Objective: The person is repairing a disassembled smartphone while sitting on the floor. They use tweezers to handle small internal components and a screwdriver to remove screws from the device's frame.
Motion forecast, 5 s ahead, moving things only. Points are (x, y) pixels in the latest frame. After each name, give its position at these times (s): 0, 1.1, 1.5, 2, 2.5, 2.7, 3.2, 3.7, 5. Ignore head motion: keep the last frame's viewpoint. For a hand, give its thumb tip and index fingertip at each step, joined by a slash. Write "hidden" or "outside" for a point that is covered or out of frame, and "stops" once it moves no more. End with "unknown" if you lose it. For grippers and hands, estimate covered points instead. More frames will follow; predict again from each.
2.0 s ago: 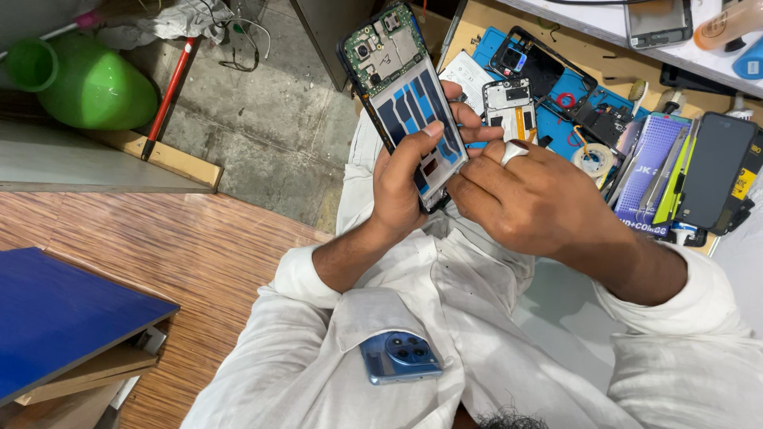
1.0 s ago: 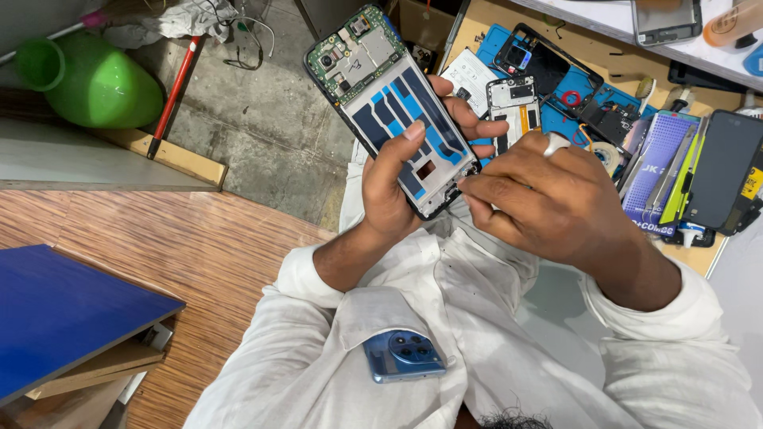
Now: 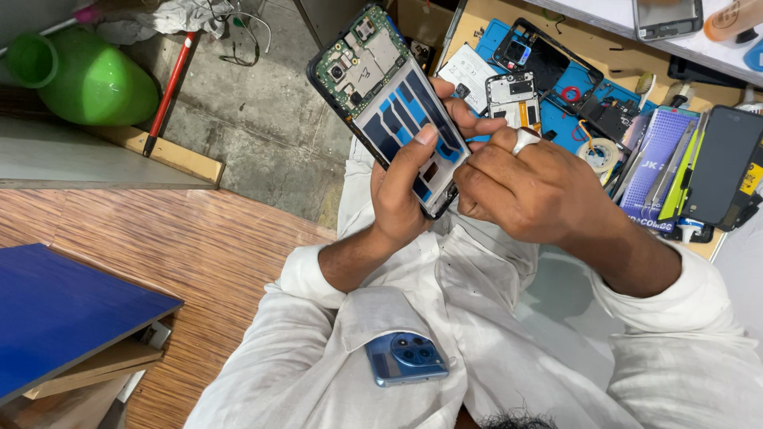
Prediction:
smartphone frame with green circuit board: (389, 110) (370, 123) (373, 124) (373, 113) (426, 90) (445, 97) (457, 102) (481, 88) (471, 101)
curved metal tweezers: (670, 166) (670, 166) (670, 166) (670, 166) (670, 166) (670, 166) (670, 166) (681, 216) (611, 301)
left hand: (424, 132)/(447, 94) (407, 149)/(433, 95) (416, 152)/(437, 98) (393, 134)/(422, 92) (438, 117)/(459, 75) (458, 122)/(475, 79) (470, 126)/(490, 79) (484, 113)/(537, 67) (479, 138)/(533, 100)
right hand: (467, 173)/(467, 169) (468, 190)/(468, 180) (471, 183)/(478, 175) (466, 258)/(484, 254) (614, 220)/(629, 224) (644, 211)/(666, 213) (727, 238)/(734, 237) (667, 236)/(680, 229) (557, 241)/(581, 238)

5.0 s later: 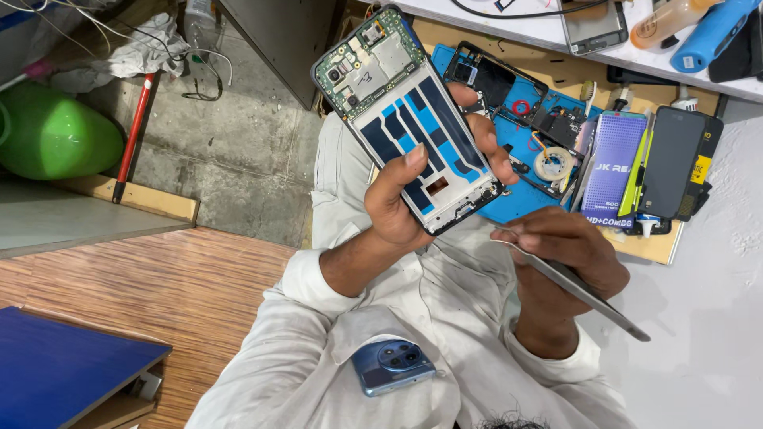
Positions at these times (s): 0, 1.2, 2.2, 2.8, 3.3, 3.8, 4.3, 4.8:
smartphone frame with green circuit board: (407, 119) (404, 128) (401, 124) stops
curved metal tweezers: (575, 287) (533, 290) (538, 294) (534, 291) (520, 290) (530, 295) (519, 295) (529, 288)
left hand: (417, 153)/(464, 112) (357, 141)/(455, 126) (341, 143)/(461, 121) (336, 148)/(449, 125) (337, 143)/(450, 119) (327, 147)/(448, 124) (332, 144)/(451, 125) (337, 152)/(454, 127)
right hand: (510, 238)/(531, 233) (485, 217)/(507, 235) (483, 218)/(508, 231) (480, 218)/(505, 230) (477, 218)/(496, 233) (477, 220)/(502, 237) (467, 223)/(491, 237) (468, 221)/(494, 230)

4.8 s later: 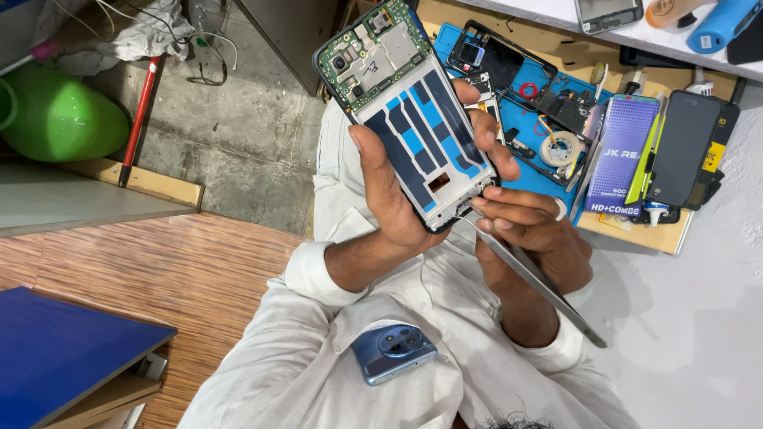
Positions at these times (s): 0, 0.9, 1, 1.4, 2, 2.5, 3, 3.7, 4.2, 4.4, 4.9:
smartphone frame with green circuit board: (405, 114) (400, 108) (399, 109) (397, 108) (376, 115) (407, 110) (384, 115) (428, 116) (493, 73) (491, 75) (479, 83)
curved metal tweezers: (539, 284) (546, 261) (550, 257) (541, 253) (627, 245) (634, 153) (627, 154) (649, 140) stops
left hand: (343, 139)/(465, 114) (347, 137)/(457, 100) (347, 139)/(456, 103) (347, 138)/(455, 95) (327, 160)/(432, 103) (331, 115)/(451, 85) (318, 152)/(436, 100) (419, 131)/(469, 92) (491, 123)/(471, 83) (490, 125)/(469, 88) (488, 149)/(460, 111)
right hand: (476, 214)/(503, 224) (478, 200)/(503, 204) (476, 200)/(502, 204) (478, 199)/(502, 203) (559, 194)/(572, 196) (600, 170)/(615, 200) (610, 172)/(621, 199) (500, 179)/(509, 167) (563, 161)/(567, 144) (564, 157)/(567, 138) (558, 153)/(568, 141)

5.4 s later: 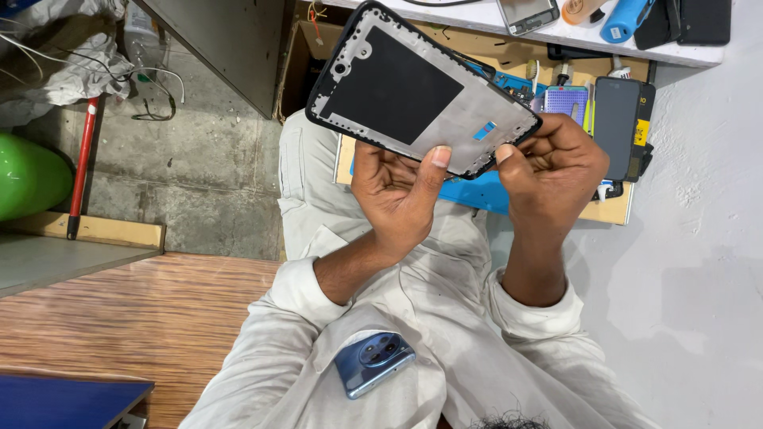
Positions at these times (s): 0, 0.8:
right hand: (509, 149)/(517, 136) (509, 157)/(518, 112)

